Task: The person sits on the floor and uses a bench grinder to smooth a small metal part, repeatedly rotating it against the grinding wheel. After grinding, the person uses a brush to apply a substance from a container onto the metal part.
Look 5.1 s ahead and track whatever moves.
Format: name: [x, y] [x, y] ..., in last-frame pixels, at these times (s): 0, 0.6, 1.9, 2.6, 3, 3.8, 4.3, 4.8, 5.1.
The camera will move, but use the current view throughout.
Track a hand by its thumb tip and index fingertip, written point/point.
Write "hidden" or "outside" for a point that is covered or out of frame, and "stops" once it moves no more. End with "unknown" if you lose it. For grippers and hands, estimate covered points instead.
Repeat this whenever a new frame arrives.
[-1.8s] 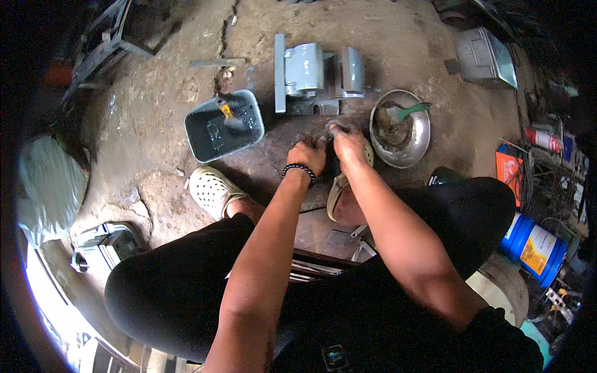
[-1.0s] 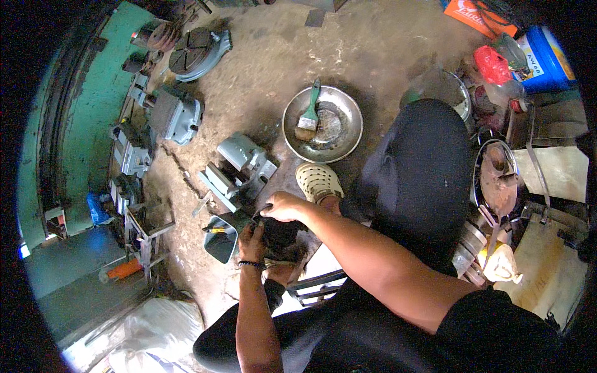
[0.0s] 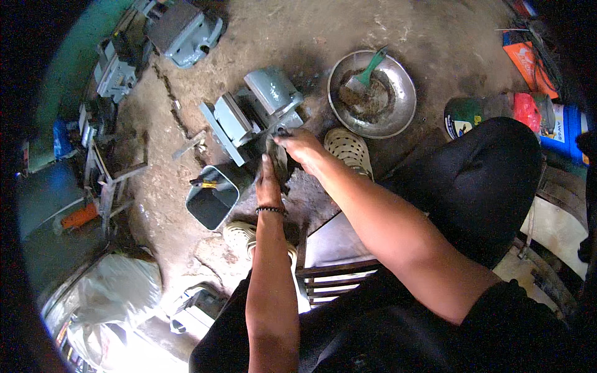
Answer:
dark cloth rag: [288, 157] [280, 155] [287, 158] [297, 164] [305, 167] [307, 171] [294, 152] [289, 143] [289, 143]
small flat metal strip: [271, 149] [262, 135] [262, 138] [266, 137] [278, 143] [286, 152] [274, 139] [270, 135] [270, 134]
left hand: [263, 155]/[277, 160] [259, 136]/[275, 146] [259, 146]/[277, 140] [265, 147]/[287, 140] [274, 153]/[295, 154] [284, 159]/[292, 160] [269, 142]/[275, 146] [265, 139]/[270, 138] [266, 140]/[272, 136]
right hand: [274, 140]/[276, 140] [261, 122]/[268, 120] [260, 129]/[273, 123] [259, 129]/[273, 122] [264, 133]/[276, 127] [283, 146]/[286, 148] [276, 127]/[272, 132] [272, 124]/[269, 126] [273, 125]/[269, 127]

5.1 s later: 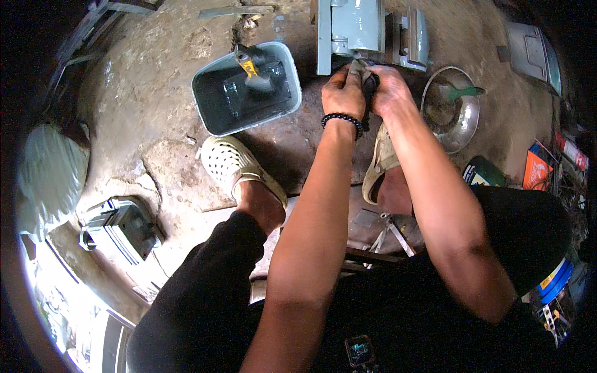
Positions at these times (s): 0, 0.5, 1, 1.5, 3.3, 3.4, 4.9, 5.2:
dark cloth rag: [369, 91] [378, 97] [374, 109] [388, 130] [370, 92] [369, 92] [365, 74] [379, 107]
small flat metal strip: [356, 67] [365, 73] [360, 85] [371, 100] hidden hidden hidden hidden
left hand: [355, 70]/[355, 71] [363, 81]/[361, 79] [356, 94]/[349, 96] [378, 116]/[360, 95] [357, 85]/[348, 86] [357, 84]/[349, 86] [361, 71]/[351, 70] [377, 104]/[367, 100]
right hand: [365, 62]/[357, 60] [375, 71]/[365, 69] [371, 83]/[361, 81] [380, 90]/[373, 97] [361, 74]/[355, 78] [359, 74]/[353, 78] [365, 61]/[358, 61] [382, 90]/[373, 91]

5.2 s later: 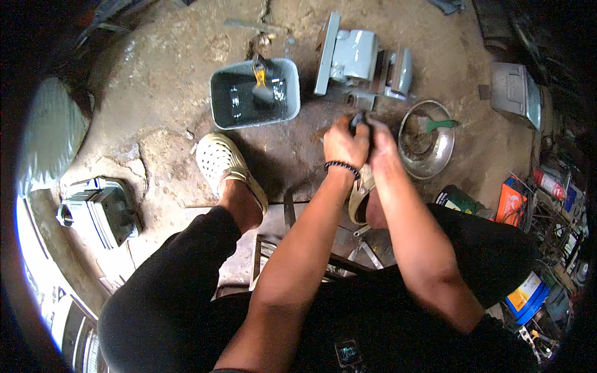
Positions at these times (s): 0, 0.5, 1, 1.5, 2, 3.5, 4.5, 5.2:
dark cloth rag: [362, 129] [346, 172] [352, 177] [341, 159] [325, 115] [334, 109] [348, 122] [323, 171]
left hand: [361, 124]/[352, 122] [350, 151]/[338, 145] [367, 160]/[353, 154] [345, 132]/[336, 128] [331, 101]/[321, 99] [346, 95]/[332, 91] [351, 109]/[343, 106] [324, 149]/[312, 145]
right hand: [367, 115]/[358, 116] [357, 140]/[351, 138] [372, 152]/[365, 149] [357, 127]/[347, 127] [332, 93]/[326, 92] [337, 95]/[335, 99] [360, 99]/[360, 104] [339, 147]/[335, 146]

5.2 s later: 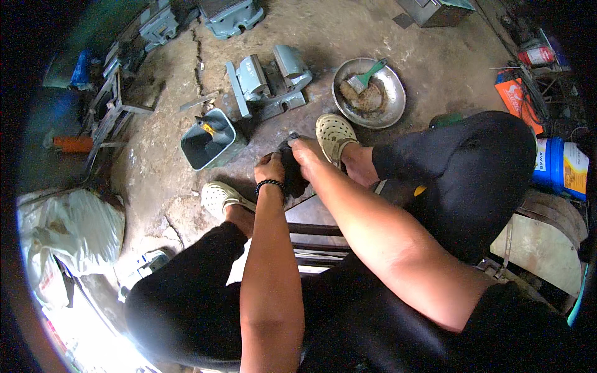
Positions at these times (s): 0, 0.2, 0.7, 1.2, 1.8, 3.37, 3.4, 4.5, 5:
dark cloth rag: [292, 168] [309, 167] [320, 162] [299, 137] [294, 121] [283, 127] [283, 127] [287, 133] [290, 164]
left hand: [278, 151]/[274, 154] [296, 144]/[290, 148] [309, 141]/[302, 144] [287, 117]/[291, 121] [281, 104]/[283, 107] [268, 116]/[274, 119] [268, 116]/[274, 119] [271, 123]/[275, 127] [282, 142]/[279, 146]
right hand: [290, 143]/[291, 145] [310, 142]/[311, 144] [319, 134]/[320, 136] [291, 110]/[293, 113] [294, 98]/[295, 100] [285, 110]/[281, 105] [284, 110]/[281, 105] [287, 115]/[282, 112] [295, 133]/[293, 134]

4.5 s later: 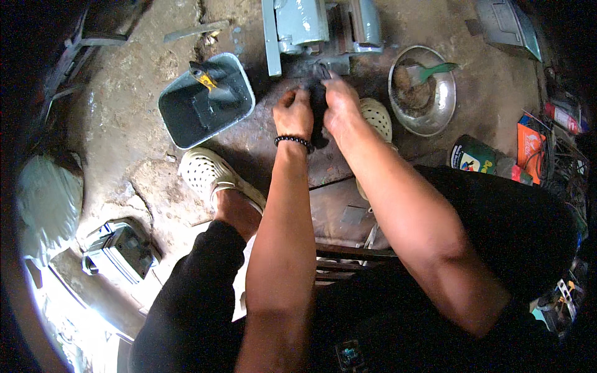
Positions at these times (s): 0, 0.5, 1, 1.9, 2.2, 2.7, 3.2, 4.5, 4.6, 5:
dark cloth rag: [318, 107] [315, 152] [321, 143] [318, 87] [321, 86] [323, 88] [325, 89] [357, 120] [398, 102] [430, 102]
left hand: [303, 90]/[302, 92] [317, 126]/[306, 123] [336, 119]/[331, 116] [324, 69]/[312, 65] [322, 66]/[311, 65] [330, 69]/[319, 68] [328, 71]/[316, 65] [384, 84]/[376, 85] [417, 66]/[407, 71] [440, 47]/[440, 36]
right hand: [324, 82]/[316, 74] [333, 114]/[328, 112] [329, 107]/[322, 106] [329, 63]/[319, 58] [332, 64]/[325, 56] [332, 65]/[325, 58] [336, 64]/[329, 58] [381, 71]/[366, 66] [416, 57]/[400, 50] [465, 87]/[447, 72]

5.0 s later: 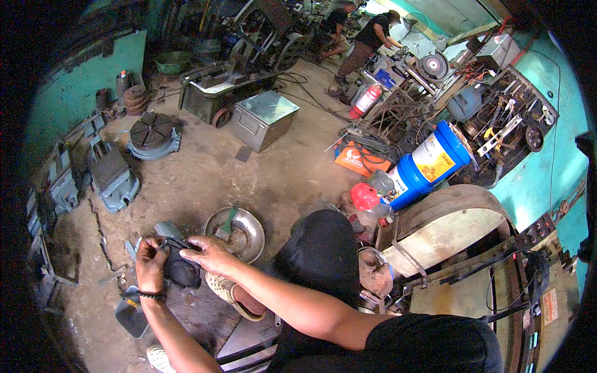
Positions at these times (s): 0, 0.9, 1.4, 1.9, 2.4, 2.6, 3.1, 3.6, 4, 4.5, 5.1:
dark cloth rag: [181, 268] [206, 303] [193, 269] [188, 268] [186, 272] [184, 276] [201, 302] [197, 303] [194, 302] [198, 296] [192, 307]
left hand: [165, 248]/[160, 247] [189, 288]/[192, 291] [186, 271]/[182, 264] [185, 270]/[182, 263] [181, 270]/[178, 266] [183, 276]/[178, 275] [187, 285]/[186, 285] [188, 294]/[190, 300] [184, 304]/[186, 304] [190, 296]/[188, 300] [181, 299]/[183, 299]
right hand: [181, 251]/[186, 245] [192, 276]/[194, 282] [193, 260]/[188, 263] [187, 259]/[182, 261] [189, 262]/[183, 263] [188, 267]/[182, 266] [184, 280]/[182, 283] [185, 287]/[184, 285] [180, 294]/[180, 291] [186, 284]/[188, 283] [192, 300]/[192, 293]

